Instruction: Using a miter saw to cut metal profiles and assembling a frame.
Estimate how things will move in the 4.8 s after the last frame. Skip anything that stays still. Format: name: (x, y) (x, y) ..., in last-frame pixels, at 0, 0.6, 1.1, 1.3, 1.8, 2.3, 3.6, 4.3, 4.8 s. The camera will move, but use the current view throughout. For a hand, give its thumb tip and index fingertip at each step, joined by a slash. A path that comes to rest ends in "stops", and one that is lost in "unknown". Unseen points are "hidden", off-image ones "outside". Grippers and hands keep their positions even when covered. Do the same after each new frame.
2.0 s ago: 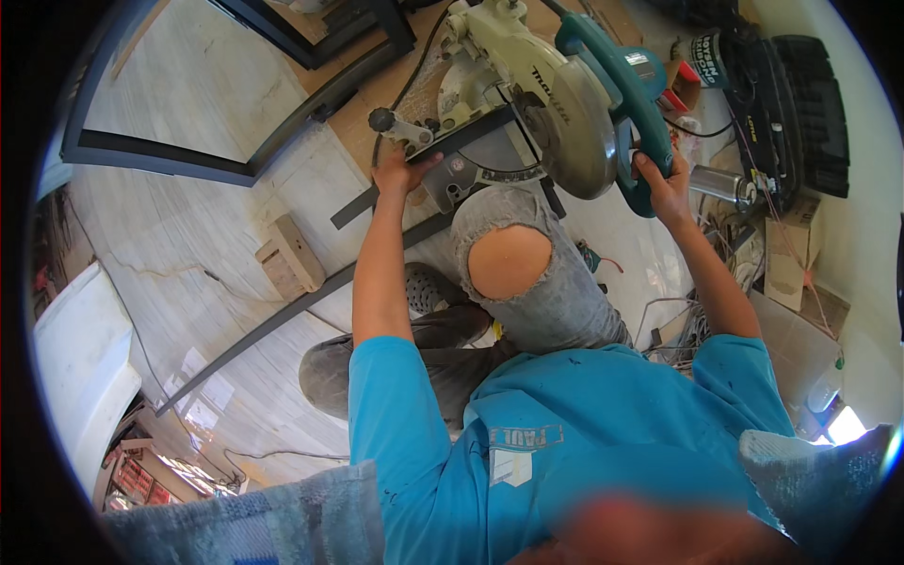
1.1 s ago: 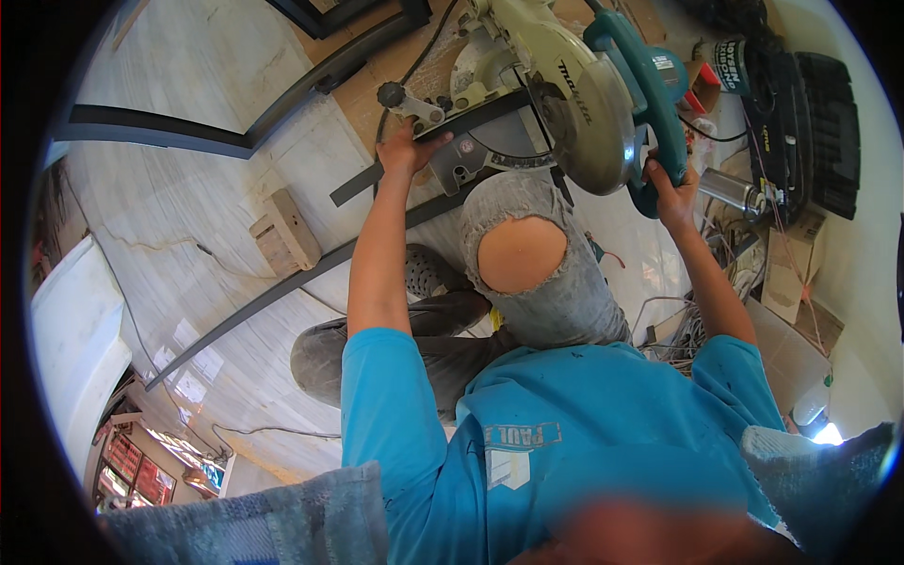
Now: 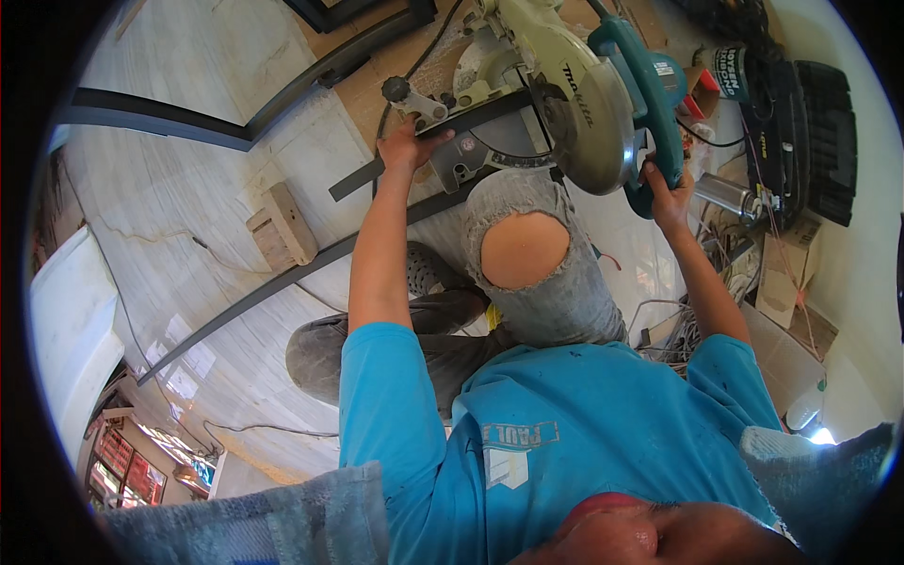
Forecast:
short dark gray metal profile: (428, 137) (428, 137) (428, 136) (428, 136) (427, 136) (427, 137) (327, 289) (430, 414) (446, 396)
Makita miter saw with teal handle: (582, 97) (581, 100) (585, 92) (584, 93) (582, 98) (581, 100) (599, 44) stops
left hand: (454, 137)/(413, 114) (454, 137)/(411, 114) (454, 137)/(414, 115) (454, 138)/(413, 114) (452, 138)/(412, 115) (453, 136)/(411, 114) (333, 307)/(300, 343) (397, 392)/(370, 426) (437, 383)/(404, 405)
right hand: (647, 164)/(647, 160) (639, 167)/(640, 163) (655, 159)/(655, 158) (652, 160)/(652, 158) (646, 164)/(647, 162) (643, 165)/(643, 160) (692, 123)/(720, 85) (619, 314)/(571, 321) (575, 307)/(544, 296)

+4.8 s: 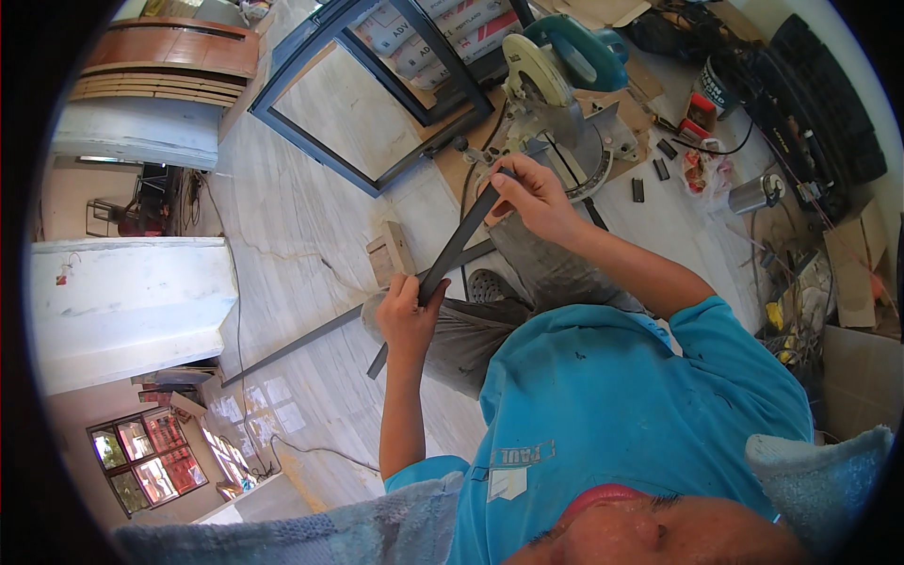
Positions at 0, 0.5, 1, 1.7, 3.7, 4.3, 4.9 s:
short dark gray metal profile: (441, 266) (442, 264) (458, 111) (517, 106) hidden (555, 185) (592, 262)
dark gray metal window frame: (367, 96) (367, 96) (367, 96) (363, 90) outside (433, 171) (477, 177)
left hand: (446, 282)/(419, 293) (448, 283)/(423, 283) (455, 161)/(451, 126) (323, 67)/(302, 51) (289, 69)/(291, 55) (324, 83)/(322, 69) (372, 73)/(367, 52)
right hand: (498, 175)/(492, 184) (504, 170)/(496, 169) (469, 193)/(461, 168) (526, 190)/(514, 168) (328, 325)/(292, 281) (595, 219)/(578, 181) (590, 278)/(576, 248)

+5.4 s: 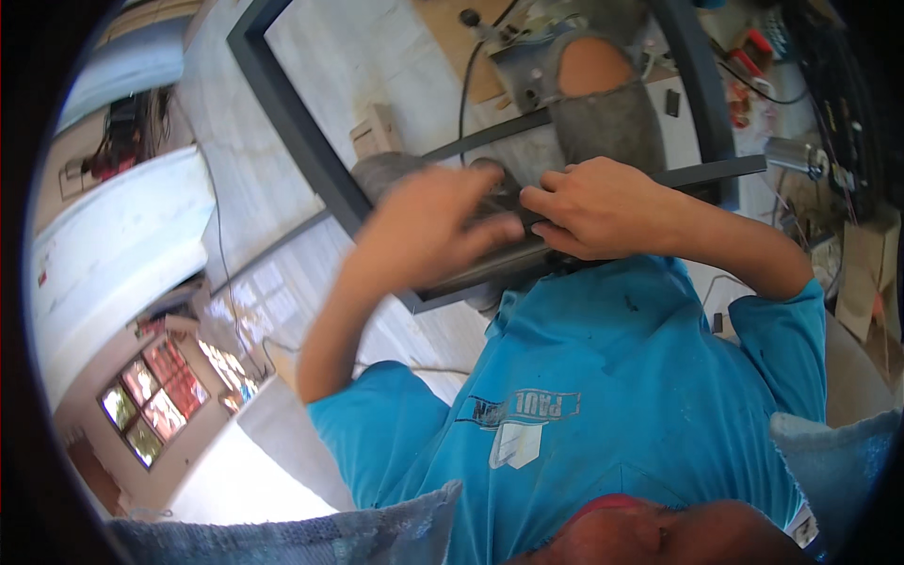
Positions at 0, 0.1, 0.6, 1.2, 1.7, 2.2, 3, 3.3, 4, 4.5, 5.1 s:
short dark gray metal profile: (593, 195) (580, 213) (565, 237) (571, 235) (567, 232) (569, 229) (596, 211) (580, 207) (570, 219) (551, 213) (567, 194)
dark gray metal window frame: (480, 92) (478, 102) (490, 105) (486, 90) (482, 83) (481, 88) (493, 71) (463, 61) (471, 79) (484, 104) (476, 106)
left hand: (502, 227)/(485, 177) (518, 265)/(497, 229) (505, 278)/(467, 269) (503, 273)/(463, 272) (509, 292)/(466, 266) (508, 287)/(467, 263) (475, 279)/(447, 260) (460, 277)/(430, 257) (483, 280)/(450, 260) (539, 254)/(482, 238) (549, 259)/(505, 235)
right hand: (548, 233)/(547, 204) (545, 244)/(541, 216) (678, 215)/(682, 184) (672, 217)/(681, 190) (680, 218)/(673, 188) (677, 217)/(667, 188) (700, 161)/(704, 111) (681, 173)/(682, 108) (682, 215)/(675, 186) (723, 182)/(693, 157) (735, 173)/(694, 138)

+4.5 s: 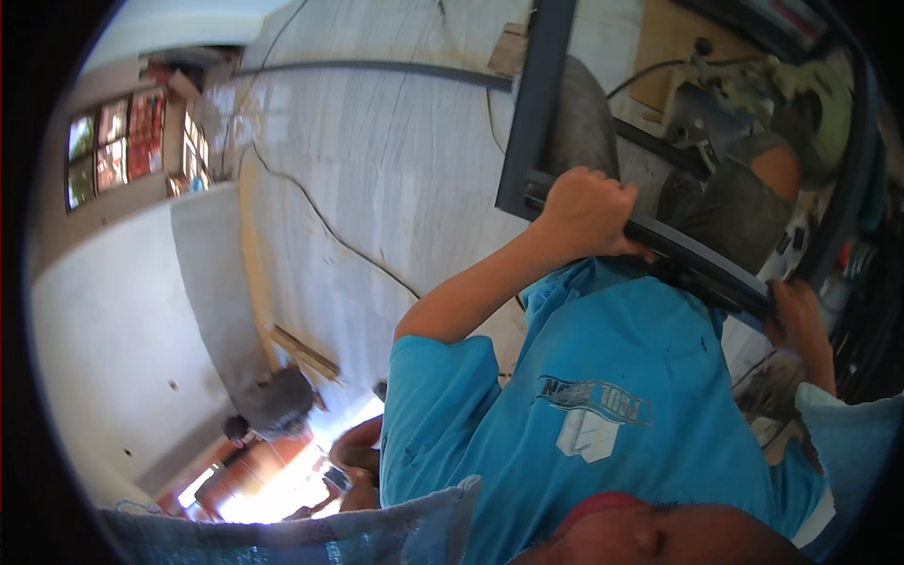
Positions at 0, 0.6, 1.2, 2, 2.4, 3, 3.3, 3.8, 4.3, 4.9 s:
short dark gray metal profile: (664, 237) (682, 234) (695, 230) (667, 245) (664, 250) (714, 274) (718, 273) (685, 249) (680, 39) (654, 96)
dark gray metal window frame: (692, 120) (693, 117) (691, 110) (704, 118) (698, 109) (701, 113) (701, 101) (713, 111) (715, 88) (715, 88)
Makita miter saw with teal handle: (784, 113) (784, 113) (784, 113) (784, 113) (784, 113) (784, 113) (784, 113) (784, 113) (784, 113) (791, 131)
left hand: (643, 262)/(610, 210) (654, 274)/(625, 223) (656, 273)/(637, 223) (655, 293)/(675, 232) (733, 319)/(737, 276) (724, 301)/(715, 266) (719, 299)/(714, 265) (659, 260)/(652, 233) (697, 31)/(664, 33) (676, 120)/(661, 107)
right hand: (776, 321)/(774, 289) (789, 322)/(783, 278) (780, 323)/(790, 288) (753, 319)/(769, 289) (732, 310)/(752, 288) (774, 294)/(793, 262) (782, 289)/(790, 259) (781, 292)/(799, 267) (877, 242)/(881, 226) (877, 145)/(869, 141)

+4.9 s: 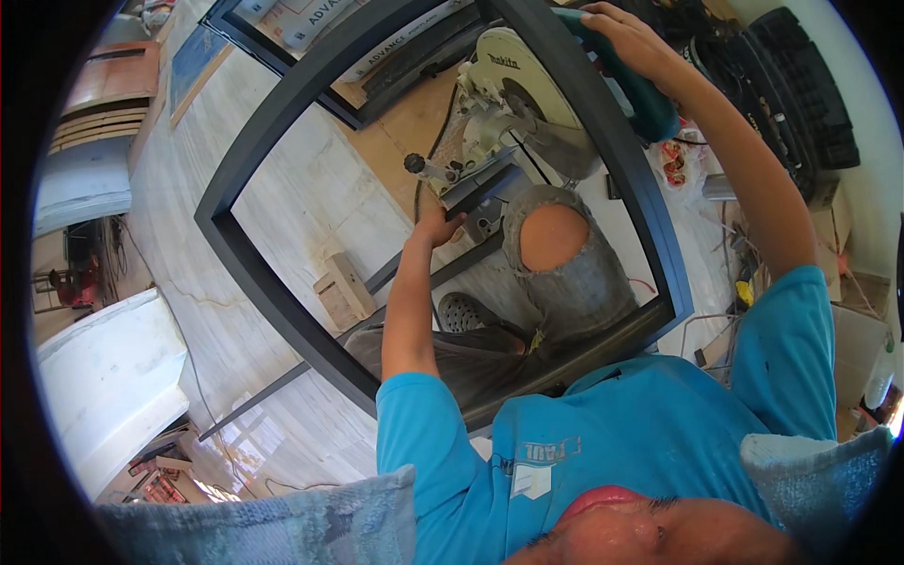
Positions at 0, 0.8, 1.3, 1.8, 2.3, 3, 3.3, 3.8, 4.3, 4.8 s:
short dark gray metal profile: (438, 219) (454, 199) stops
Makita miter saw with teal handle: (537, 96) (548, 99) (560, 125) (559, 129) stops
left hand: (468, 217)/(451, 216) (468, 203)/(436, 186) (469, 205)/(440, 182) stops
right hand: (587, 19)/(580, 23) (613, 25)/(597, 17) (643, 150)/(629, 124) (651, 152)/(630, 136) (634, 149)/(626, 141) (635, 160)/(629, 137) (636, 164)/(635, 138) (637, 152)/(628, 153) (638, 150)/(629, 146) (638, 154)/(631, 143)

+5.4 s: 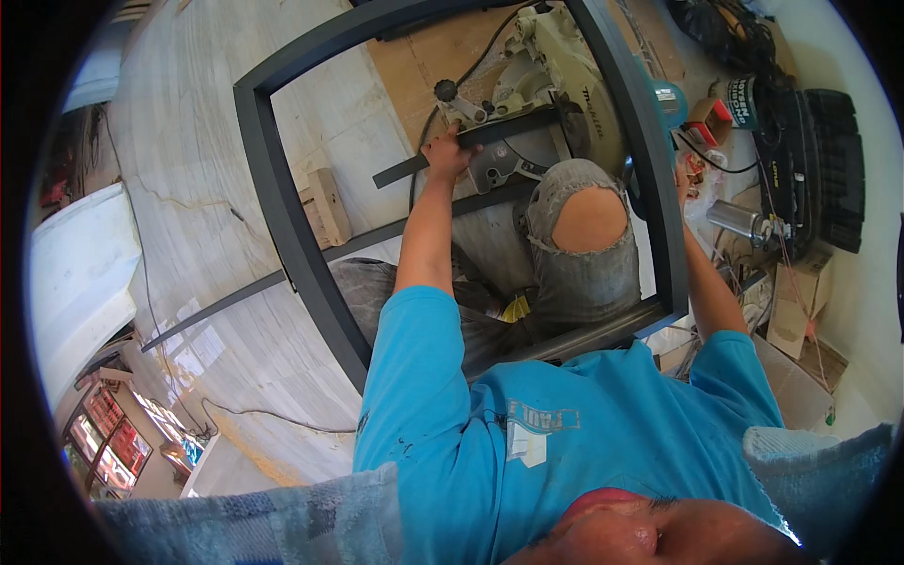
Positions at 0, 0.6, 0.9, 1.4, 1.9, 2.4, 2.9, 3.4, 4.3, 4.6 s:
short dark gray metal profile: (465, 140) (465, 140) (465, 139) (464, 141) (466, 141) (461, 143) (437, 125) (442, 149) (470, 350) (508, 335)
dark gray metal window frame: (463, 178) (463, 178) (463, 178) (463, 178) (463, 178) (463, 178) (455, 155) (461, 172) (461, 203) (462, 214)
Makita miter saw with teal handle: (593, 113) (597, 101) (597, 101) (595, 105) (594, 106) (597, 81) stops
left hand: (481, 150)/(457, 119) (483, 150)/(459, 121) (482, 149)/(459, 119) (482, 151)/(459, 121) (483, 153)/(450, 121) (456, 159)/(447, 149) (430, 143)/(419, 133) (415, 205)/(399, 177) (542, 345)/(545, 311) (557, 333)/(558, 315)
right hand: (664, 163)/(653, 155) (684, 142)/(670, 154) (684, 147)/(671, 155) (677, 158)/(668, 163) (661, 158)/(651, 154) (703, 72)/(693, 66) outside outside unknown

